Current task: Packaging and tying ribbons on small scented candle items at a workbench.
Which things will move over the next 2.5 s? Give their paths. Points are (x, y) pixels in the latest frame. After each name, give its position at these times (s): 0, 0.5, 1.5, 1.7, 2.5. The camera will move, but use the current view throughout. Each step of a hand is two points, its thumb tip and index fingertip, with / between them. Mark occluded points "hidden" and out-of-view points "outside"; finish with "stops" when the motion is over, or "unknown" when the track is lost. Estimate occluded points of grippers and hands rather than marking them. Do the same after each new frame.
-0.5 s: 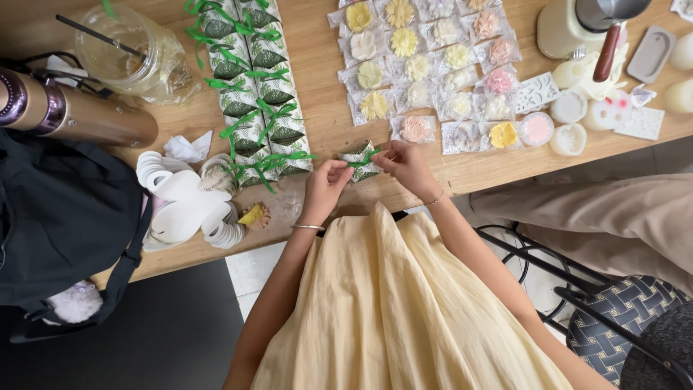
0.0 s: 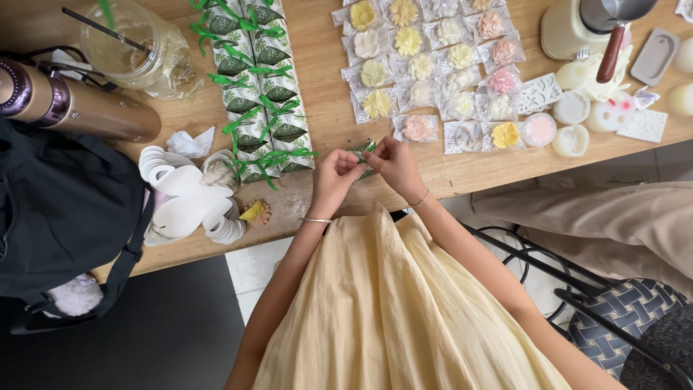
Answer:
small green patterned gift box with green ribbon: (365, 160) (363, 163) (336, 186) (325, 238) (425, 258)
left hand: (363, 166)/(355, 162) (343, 188)/(343, 189) (302, 206)/(298, 182) (309, 233)/(313, 174) (415, 252)/(424, 223)
right hand: (365, 153)/(376, 159) (395, 160)/(398, 161) (359, 186)/(368, 185) (345, 218)/(351, 214) (468, 241)/(463, 233)

